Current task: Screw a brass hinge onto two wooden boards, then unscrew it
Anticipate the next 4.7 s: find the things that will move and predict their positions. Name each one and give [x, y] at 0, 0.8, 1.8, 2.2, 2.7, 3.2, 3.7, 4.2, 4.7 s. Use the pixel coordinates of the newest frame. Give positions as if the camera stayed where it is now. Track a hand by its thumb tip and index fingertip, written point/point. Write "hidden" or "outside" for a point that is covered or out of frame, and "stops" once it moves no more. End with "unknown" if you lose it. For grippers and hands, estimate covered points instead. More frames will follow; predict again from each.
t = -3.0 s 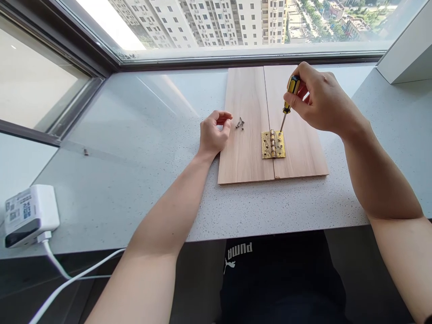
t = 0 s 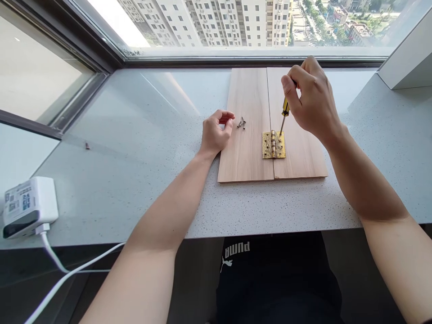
right hand: [274, 74]/[289, 98] [276, 93]/[288, 100] [282, 97]/[290, 103] [279, 97]/[290, 100] [281, 95]/[289, 105] [284, 93]/[293, 104] [280, 95]/[288, 104] [279, 108]/[284, 103] [282, 95]/[289, 108]

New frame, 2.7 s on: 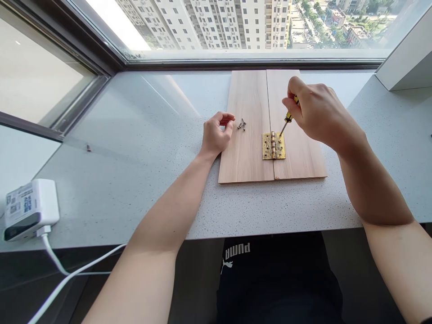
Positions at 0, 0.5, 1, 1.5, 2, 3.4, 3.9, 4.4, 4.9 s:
right hand: [281, 97]/[289, 107] [284, 95]/[292, 105] [280, 97]/[288, 105] [279, 110]/[284, 105] [281, 97]/[289, 110] [281, 109]/[285, 108] [279, 100]/[291, 103] [282, 98]/[293, 104] [284, 117]/[295, 108]

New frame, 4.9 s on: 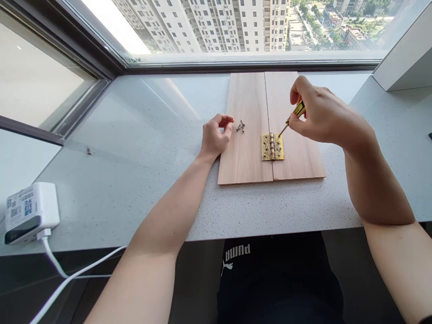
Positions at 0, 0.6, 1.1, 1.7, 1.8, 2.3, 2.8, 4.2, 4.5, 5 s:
right hand: [283, 119]/[293, 109] [283, 108]/[290, 107] [283, 101]/[291, 104] [283, 102]/[289, 103] [282, 106]/[291, 103] [284, 104]/[292, 105] [284, 103]/[290, 101] [282, 112]/[289, 101] [283, 100]/[293, 101] [282, 100]/[291, 103]

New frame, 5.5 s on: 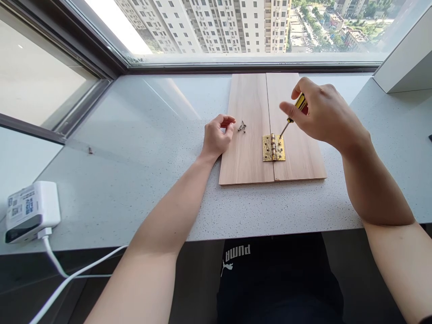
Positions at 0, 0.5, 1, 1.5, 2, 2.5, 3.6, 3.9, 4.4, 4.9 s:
small metal screw: [280, 138] [280, 138] [280, 138] [280, 137] [280, 138] [278, 138] [241, 128] [241, 128] hidden hidden
left hand: [231, 125]/[235, 123] [231, 125]/[235, 123] [231, 125]/[235, 123] [232, 125]/[235, 123] [257, 130]/[261, 124] [276, 138]/[279, 139] [240, 128]/[245, 126] [238, 127]/[242, 125] [226, 118]/[231, 118] [227, 118]/[230, 118]
right hand: [281, 103]/[289, 106] [286, 100]/[292, 104] [284, 106]/[297, 102] [281, 105]/[294, 108] [288, 117]/[288, 111] [289, 110]/[291, 109] [289, 103]/[292, 106] [289, 110]/[294, 111] [286, 115]/[290, 115] [285, 118]/[288, 116]

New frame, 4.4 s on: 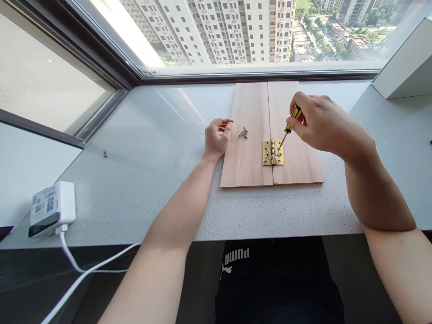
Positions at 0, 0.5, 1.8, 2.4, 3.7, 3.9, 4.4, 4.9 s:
right hand: [284, 122]/[288, 121] [284, 124]/[287, 122] [293, 125]/[295, 121] [294, 119]/[291, 118] [288, 121]/[294, 120] [280, 118]/[287, 119] [289, 95]/[300, 112] [282, 83]/[288, 97]

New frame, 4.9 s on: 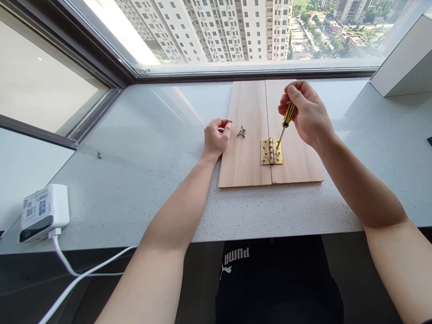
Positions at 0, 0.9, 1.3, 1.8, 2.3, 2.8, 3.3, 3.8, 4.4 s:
yellow and black screwdriver: [287, 120] [290, 126] stops
right hand: [279, 81]/[285, 96] [276, 102]/[295, 114] [282, 119]/[287, 117] [285, 109]/[290, 120] [286, 120]/[286, 114] [286, 118]/[284, 115] [278, 107]/[289, 123] [286, 122]/[284, 117] [285, 123]/[281, 115]

